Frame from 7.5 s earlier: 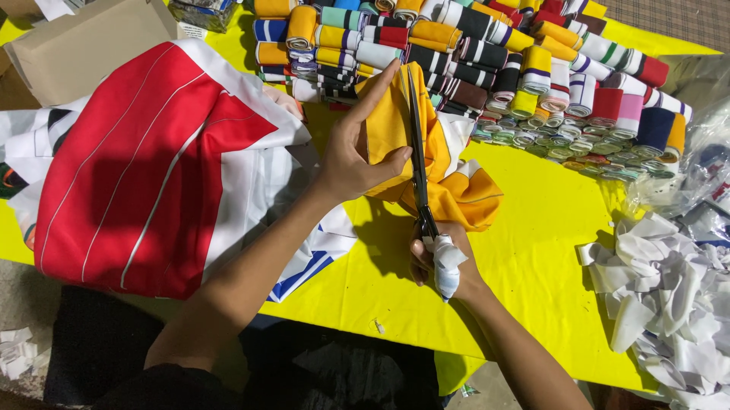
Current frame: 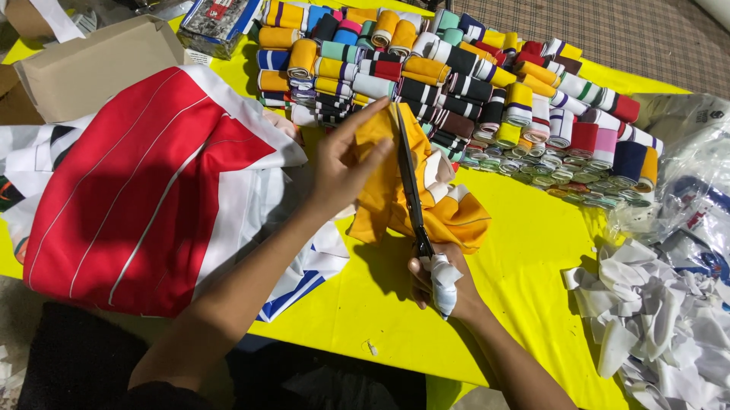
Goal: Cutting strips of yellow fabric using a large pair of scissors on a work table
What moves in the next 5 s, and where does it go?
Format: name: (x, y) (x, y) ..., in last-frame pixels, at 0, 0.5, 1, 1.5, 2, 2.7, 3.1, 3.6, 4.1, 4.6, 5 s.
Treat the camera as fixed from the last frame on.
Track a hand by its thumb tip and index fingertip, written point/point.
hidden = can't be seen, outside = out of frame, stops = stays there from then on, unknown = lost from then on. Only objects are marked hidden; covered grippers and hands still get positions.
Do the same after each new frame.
left hand: (388, 150)/(381, 101) (397, 165)/(380, 93) (397, 163)/(382, 96) (398, 166)/(382, 96) (402, 174)/(383, 98) (404, 175)/(385, 98) (403, 175)/(385, 97) (407, 181)/(389, 100) (404, 182)/(389, 100) (385, 143)/(368, 100) (395, 158)/(373, 96)
right hand: (417, 252)/(430, 277) (417, 250)/(429, 276) (414, 245)/(427, 272) (410, 253)/(430, 275) (416, 247)/(431, 275) (411, 258)/(427, 275) (403, 259)/(426, 270) (409, 255)/(427, 275) (408, 255)/(428, 271) (406, 260)/(429, 273) (413, 250)/(424, 273)

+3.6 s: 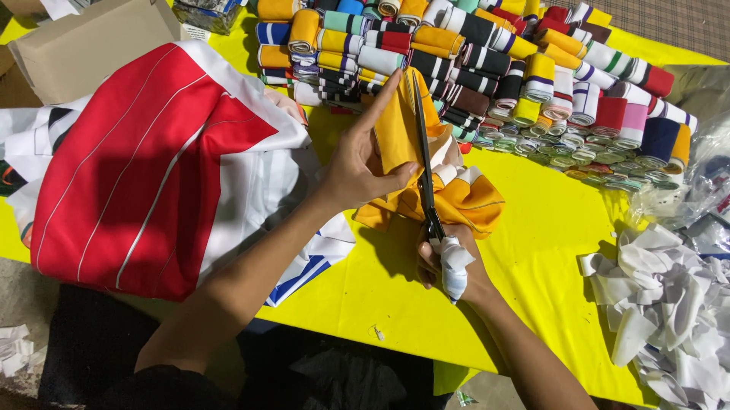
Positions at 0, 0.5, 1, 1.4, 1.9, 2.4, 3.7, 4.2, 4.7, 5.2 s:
left hand: (416, 164)/(397, 75) (413, 164)/(397, 76) (393, 123)/(375, 75) (403, 139)/(380, 71) (406, 142)/(378, 70) (409, 152)/(378, 72) (402, 138)/(375, 72) (407, 143)/(376, 70) (415, 148)/(391, 78) (410, 151)/(392, 80)

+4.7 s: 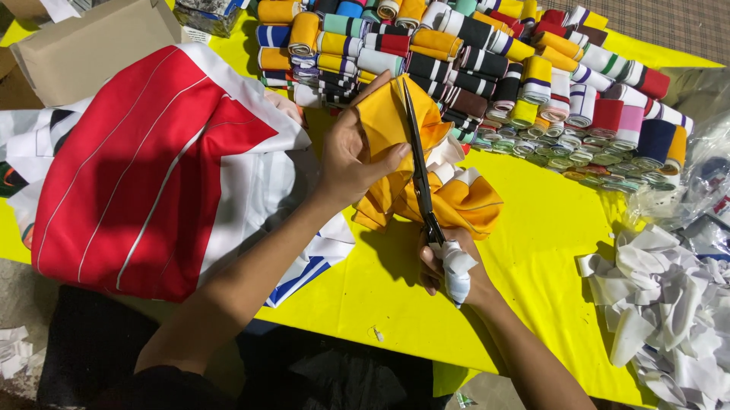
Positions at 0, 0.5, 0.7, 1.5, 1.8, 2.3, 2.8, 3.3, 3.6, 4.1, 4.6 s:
left hand: (415, 149)/(392, 80) (410, 152)/(392, 81) (400, 136)/(390, 80) (405, 144)/(387, 74) (404, 144)/(387, 75) (397, 134)/(371, 67) (404, 148)/(385, 71) (399, 139)/(381, 71) (395, 126)/(372, 63) (396, 137)/(379, 67) (389, 117)/(375, 76)

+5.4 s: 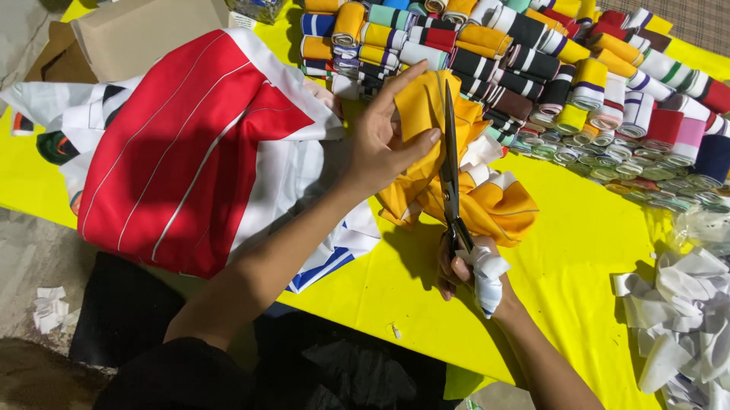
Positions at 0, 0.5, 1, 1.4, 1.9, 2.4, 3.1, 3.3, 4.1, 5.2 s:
left hand: (437, 133)/(420, 67) (437, 139)/(425, 66) (441, 144)/(429, 69) (442, 146)/(431, 68) (445, 152)/(432, 69) (446, 157)/(435, 68) (439, 135)/(430, 73) (437, 128)/(422, 63) (440, 143)/(431, 68) (434, 122)/(418, 61)
right hand: (446, 259)/(471, 276) (457, 262)/(459, 266) (453, 246)/(464, 270) (446, 245)/(461, 267) (451, 243)/(463, 267) (448, 243)/(465, 268) (443, 250)/(466, 263) (445, 251)/(463, 269) (442, 253)/(463, 270) (443, 250)/(466, 265)

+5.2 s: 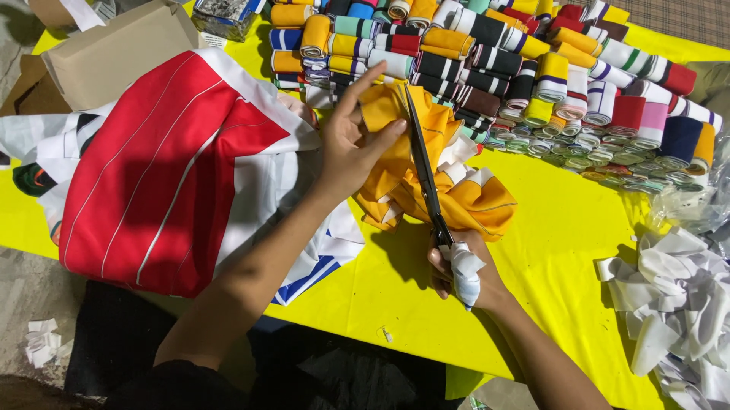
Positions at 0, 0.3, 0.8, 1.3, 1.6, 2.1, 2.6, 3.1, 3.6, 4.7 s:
left hand: (403, 126)/(381, 68) (407, 138)/(378, 62) (400, 126)/(399, 83) (393, 115)/(381, 63) (393, 118)/(384, 87) (405, 135)/(394, 79) (408, 144)/(397, 75) (409, 146)/(397, 74) stops

